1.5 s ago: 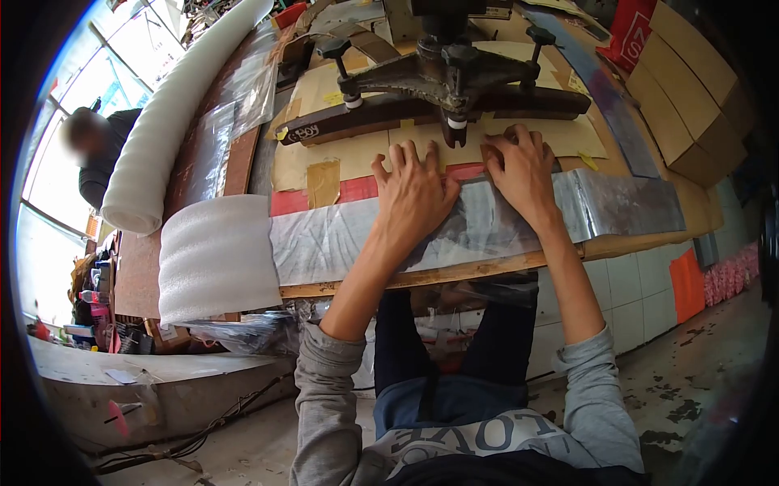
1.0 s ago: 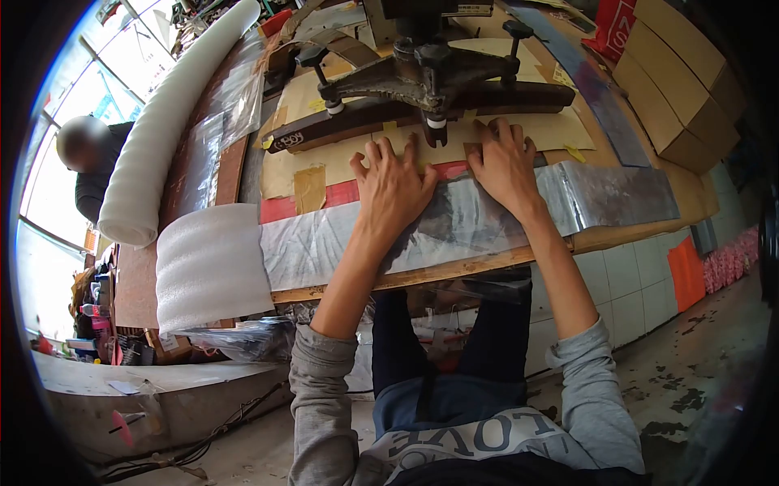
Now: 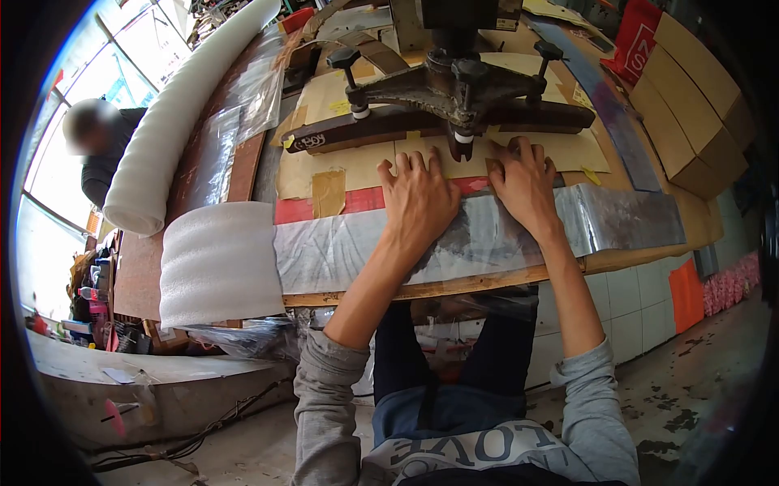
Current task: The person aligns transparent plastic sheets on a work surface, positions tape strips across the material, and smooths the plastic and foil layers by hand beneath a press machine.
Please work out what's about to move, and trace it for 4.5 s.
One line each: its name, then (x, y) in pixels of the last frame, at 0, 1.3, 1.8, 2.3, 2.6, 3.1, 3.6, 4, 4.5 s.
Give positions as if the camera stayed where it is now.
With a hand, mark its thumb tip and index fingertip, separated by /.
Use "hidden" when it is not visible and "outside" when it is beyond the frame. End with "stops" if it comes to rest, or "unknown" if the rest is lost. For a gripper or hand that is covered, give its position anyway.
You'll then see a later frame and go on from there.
left hand: (445, 180)/(432, 149) (450, 192)/(439, 166) (456, 200)/(450, 160) (456, 205)/(449, 162) (455, 201)/(448, 162) (457, 201)/(450, 165) (455, 199)/(448, 165) (454, 196)/(446, 162) (451, 193)/(446, 162)
right hand: (499, 168)/(494, 144) (499, 180)/(493, 162) (501, 172)/(493, 156) (493, 170)/(486, 146) stops

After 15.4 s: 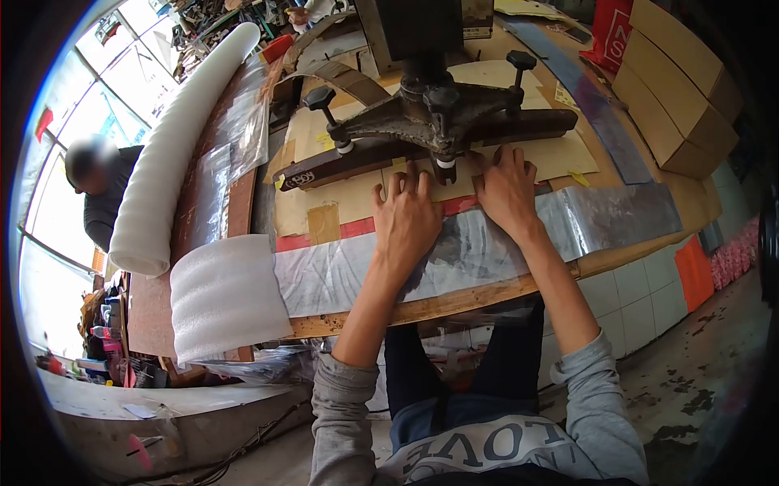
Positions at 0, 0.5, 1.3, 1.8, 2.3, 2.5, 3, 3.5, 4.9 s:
left hand: (430, 199)/(425, 175) (430, 197)/(425, 179) (427, 197)/(426, 177) (428, 197)/(424, 177) (425, 195)/(427, 176) (425, 196)/(426, 175) (425, 198)/(422, 171) (436, 276)/(423, 235) (427, 279)/(430, 248)
right hand: (480, 177)/(474, 153) (480, 177)/(474, 153) (484, 179)/(480, 161) (485, 180)/(482, 163) (484, 178)/(480, 163) (484, 178)/(479, 163) (486, 179)/(482, 169) (488, 236)/(477, 215) (483, 261)/(478, 249)

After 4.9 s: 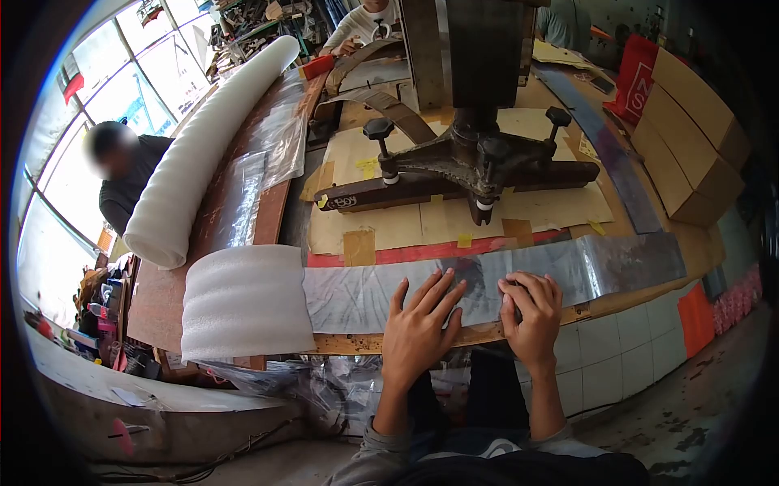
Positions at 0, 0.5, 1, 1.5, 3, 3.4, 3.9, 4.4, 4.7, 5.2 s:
transparent plastic film strip: (475, 340) (475, 340) (478, 339) (506, 336) (514, 283) (504, 287) (508, 284) (506, 398) (437, 406) (423, 399)
left hand: (457, 310)/(463, 282) (451, 310)/(461, 282) (454, 341)/(478, 305) (471, 335)/(485, 318) (408, 345)/(441, 300) (375, 307)/(387, 284) (419, 348)/(447, 299) (507, 404)/(516, 278) (482, 409)/(496, 375) (423, 430)/(431, 413)
right hand: (508, 297)/(505, 287) (508, 297)/(505, 287) (479, 345)/(495, 323) (560, 344)/(564, 323) (597, 267)/(603, 251) (646, 248)/(665, 248) (684, 250)/(686, 244) (483, 377)/(486, 376) (372, 392)/(384, 413) (407, 291)/(399, 324)

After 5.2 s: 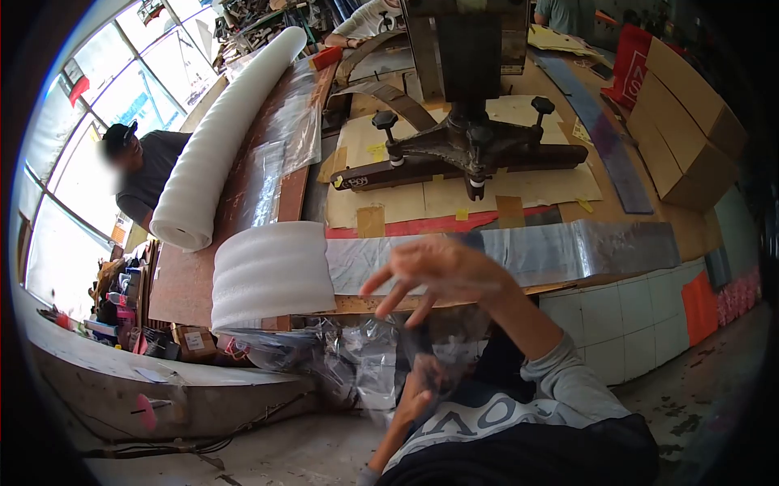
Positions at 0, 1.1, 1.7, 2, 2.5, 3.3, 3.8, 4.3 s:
left hand: (424, 381)/(432, 369) (496, 344)/(476, 310) (477, 323)/(484, 298) (461, 288)/(463, 264) (457, 262)/(461, 247) stops
right hand: (406, 248)/(400, 276) (532, 271)/(539, 249) (514, 231)/(518, 216) (504, 210)/(504, 203) (491, 212)/(491, 204) (484, 219)/(492, 210) (488, 218)/(494, 206) (490, 215)/(492, 199)

